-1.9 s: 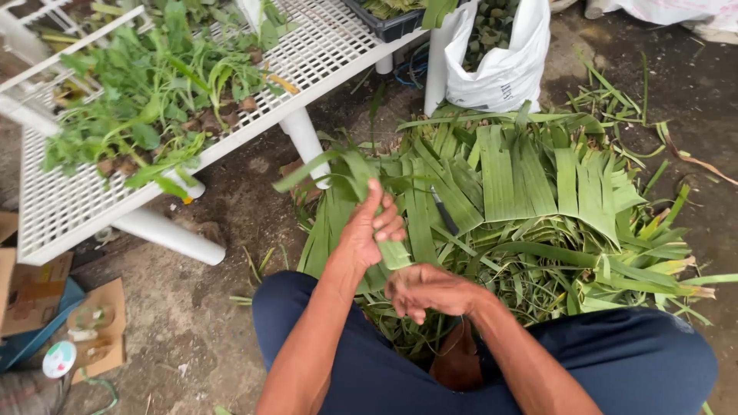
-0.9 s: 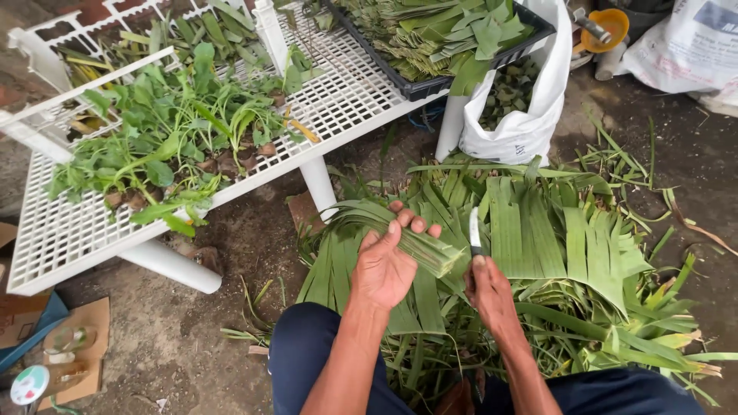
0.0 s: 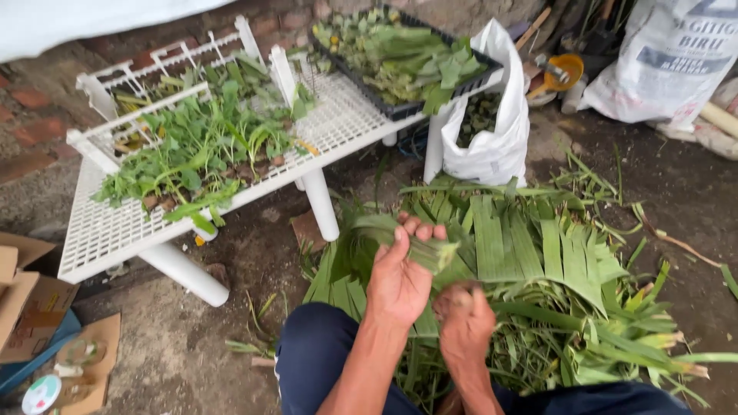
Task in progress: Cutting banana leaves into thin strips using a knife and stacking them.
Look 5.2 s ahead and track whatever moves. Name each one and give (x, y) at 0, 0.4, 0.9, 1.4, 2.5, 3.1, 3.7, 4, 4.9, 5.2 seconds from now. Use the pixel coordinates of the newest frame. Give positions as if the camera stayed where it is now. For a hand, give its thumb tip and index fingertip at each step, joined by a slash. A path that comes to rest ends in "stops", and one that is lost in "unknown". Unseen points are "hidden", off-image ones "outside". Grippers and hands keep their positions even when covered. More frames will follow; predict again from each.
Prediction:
small black-handled knife: (459, 295) (515, 269) (521, 255) (450, 273) (452, 277) (445, 272) (446, 264) (449, 272) (484, 287) (478, 288)
bundle of long banana leaf strips: (401, 236) (399, 237) (389, 238) (386, 241) (385, 241) (379, 244) (379, 236) (383, 246) (386, 245) (395, 249)
left hand: (399, 231)/(403, 217) (414, 240)/(417, 224) (400, 237)/(403, 215) (378, 226)/(388, 215) (381, 228)/(389, 223) (381, 231)/(390, 220) (384, 231)/(391, 224) (389, 235)/(395, 227) (399, 247)/(409, 230) (411, 265)/(420, 244)
right hand: (457, 293)/(446, 298) (445, 265)/(475, 284) (463, 262)/(476, 270) (445, 289)/(436, 281) (445, 289)/(441, 277) (437, 288)/(429, 277) (447, 296)/(441, 284) (441, 290)/(437, 278) (493, 273)/(465, 291) (451, 298)/(457, 302)

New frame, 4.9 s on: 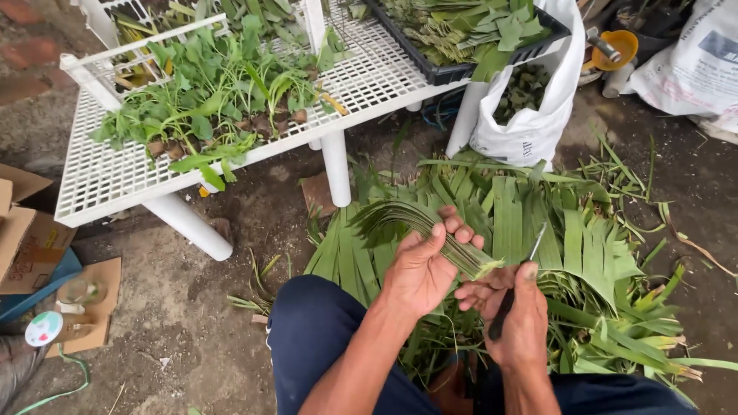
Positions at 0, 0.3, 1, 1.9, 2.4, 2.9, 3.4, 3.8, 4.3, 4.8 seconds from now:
small black-handled knife: (519, 280) (510, 280) (442, 302) hidden hidden hidden hidden hidden hidden hidden
bundle of long banana leaf strips: (422, 225) (427, 228) (394, 255) (424, 299) (443, 279) (458, 281) (406, 270) (425, 282) (423, 281) (439, 277)
left hand: (438, 229)/(449, 212) (447, 249)/(458, 227) (407, 253)/(412, 245) (413, 324)/(409, 312) (423, 316)/(413, 292) (428, 313)/(410, 296) (412, 306)/(401, 293) (407, 309)/(397, 301) (412, 308)/(401, 297) (422, 309)/(410, 291)
right hand: (535, 268)/(498, 282) (481, 287)/(486, 291) (412, 309)/(429, 321) (416, 287)/(428, 295) (433, 281)/(446, 292) (474, 261)/(487, 267) (434, 276)/(439, 291) (420, 288)/(428, 294) (420, 284)/(430, 294) (426, 277)/(435, 282)

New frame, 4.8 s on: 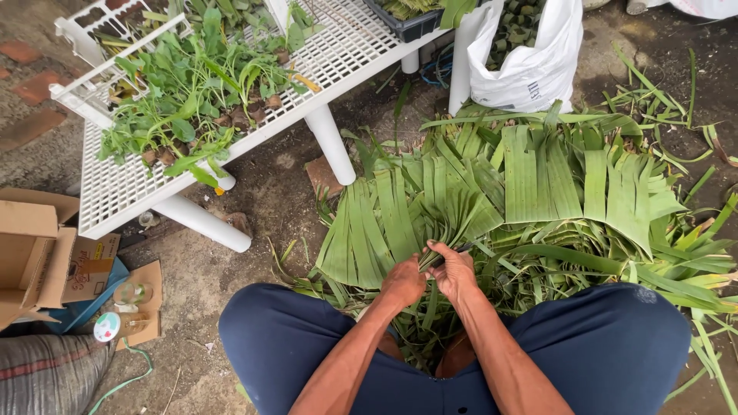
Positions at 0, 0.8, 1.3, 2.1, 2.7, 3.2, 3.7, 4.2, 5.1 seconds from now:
small black-handled knife: hidden (577, 171) (475, 179) (484, 167) (446, 206) (491, 109) (482, 118) (475, 112) (487, 110)
bundle of long banana leaf strips: (441, 240) (400, 159) (401, 114) (405, 175) (429, 184) (467, 84) (463, 97) (452, 90) (464, 93)
left hand: (424, 273)/(413, 258) (388, 182)/(390, 192) (393, 123)/(412, 128) (403, 178)/(405, 179) (423, 196)/(429, 202) (452, 94)/(465, 95) (446, 107)/(458, 113) (442, 100)/(453, 121) (446, 99)/(464, 119)
right hand: (427, 242)/(439, 246) (572, 154)/(568, 154) (483, 178)/(477, 215) (490, 160)/(455, 185) (455, 202)/(438, 205) (495, 90)/(475, 85) (484, 101)/(470, 92) (478, 95)/(462, 88) (487, 93)/(471, 83)

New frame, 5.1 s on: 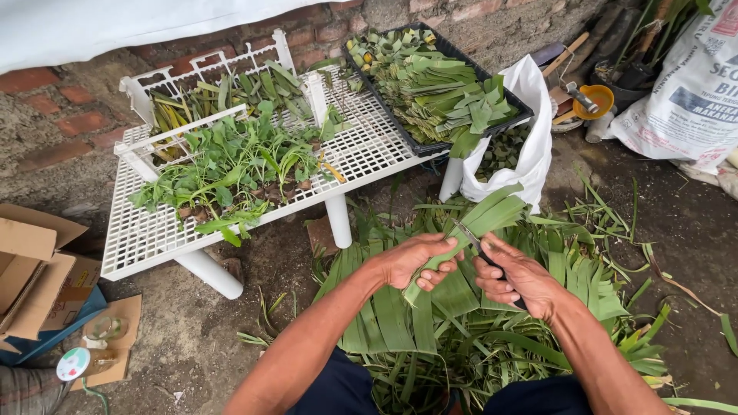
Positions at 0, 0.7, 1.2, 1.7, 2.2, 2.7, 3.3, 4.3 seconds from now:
small black-handled knife: (484, 252) (484, 252) (482, 253) (458, 244) (449, 234) (459, 244) (491, 277) (499, 298)
bundle of long banana leaf strips: (467, 233) (465, 235) (463, 235) (527, 290) (445, 310) (454, 308) (446, 328) (431, 345)
left hand: (453, 238)/(464, 250) (451, 227)/(461, 255) (448, 224)/(458, 255) (436, 243)/(458, 271) (485, 271)/(464, 255) (479, 287)/(473, 275) (473, 300)/(465, 295) (467, 323)/(458, 318)
right hand: (486, 242)/(473, 226) (489, 242)/(472, 226) (485, 242)/(470, 228) (508, 265)/(474, 237) (487, 260)/(463, 223) (497, 272)/(476, 239) (503, 294)/(493, 292) (513, 305)/(501, 305)

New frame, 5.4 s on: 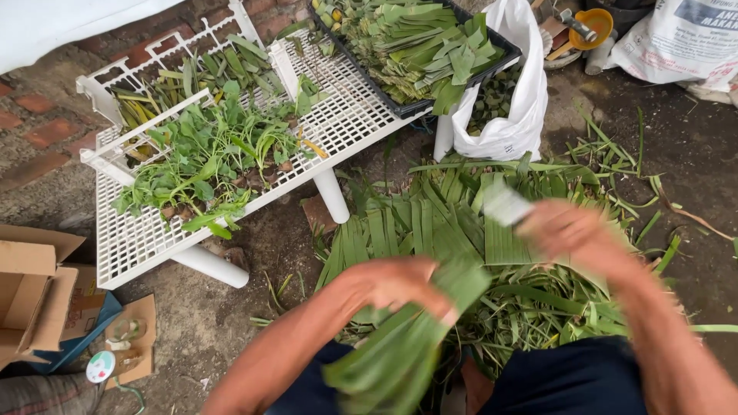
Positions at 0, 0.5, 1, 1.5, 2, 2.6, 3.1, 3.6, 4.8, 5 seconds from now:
small black-handled knife: (513, 211) (496, 206) (488, 223) (538, 211) (541, 231) (531, 208) (485, 220) (494, 232) (492, 248) (493, 254)
bundle of long banana leaf strips: (409, 332) (459, 272) (468, 264) (511, 245) (519, 243) (510, 222) (467, 249) (420, 257) (438, 308) (438, 312)
short stack of cut banana leaf strips: hidden hidden hidden (407, 209) (413, 17) (425, 29) (419, 59) stops
left hand: (447, 321)/(453, 303) (469, 232)/(452, 232) (476, 214)/(459, 219) (396, 167)/(430, 174) (415, 41)/(404, 32) (448, 54)/(428, 48) (480, 202)/(491, 206) (413, 214)/(425, 213) (464, 279)/(477, 277) (463, 293)/(469, 270)
right hand: (546, 238)/(534, 236) (496, 213)/(483, 220) (466, 244)/(469, 250) (508, 227)/(513, 234) (512, 245)/(506, 249) (504, 221)/(509, 232) (462, 235)/(479, 249) (472, 243)/(467, 234) (481, 270)/(467, 249) (476, 279)/(464, 264)

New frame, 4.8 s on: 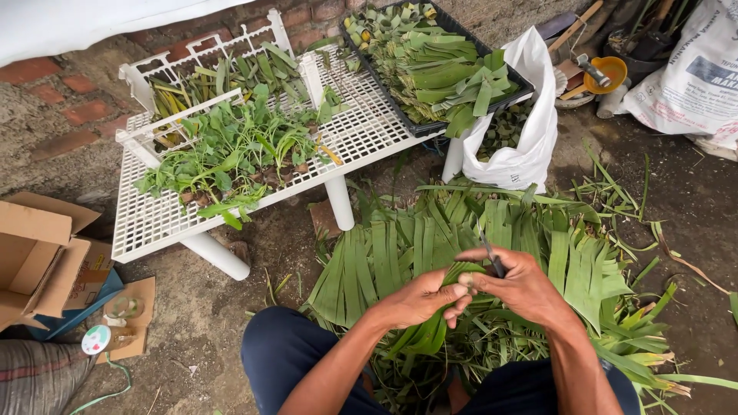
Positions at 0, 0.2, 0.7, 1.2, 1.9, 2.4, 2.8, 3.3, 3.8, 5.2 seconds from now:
small black-handled knife: (494, 258) (493, 263) (506, 288) (521, 319) (498, 320) (495, 310) (480, 295) (479, 294) (504, 292) (475, 318)
bundle of long banana leaf strips: (436, 309) (435, 312) (426, 268) (431, 240) (443, 244) (441, 243) (438, 234) (435, 238) (423, 236) (426, 238)
left hand: (463, 284)/(476, 284) (462, 296)/(469, 275) (389, 231)/(449, 246) (419, 210)/(437, 218) (437, 209)/(452, 220) (437, 211)/(454, 224) (432, 211)/(447, 221) (428, 211)/(441, 220) (425, 210)/(433, 218) (415, 233)/(449, 239)
right hand: (481, 278)/(470, 257) (475, 285)/(465, 269) (450, 292)/(446, 287) (475, 310)/(497, 281) (486, 298)/(489, 316) (482, 287)/(489, 309) (485, 297)/(477, 302) (485, 290)/(475, 299) (510, 301)/(479, 287) (440, 314)/(442, 305)

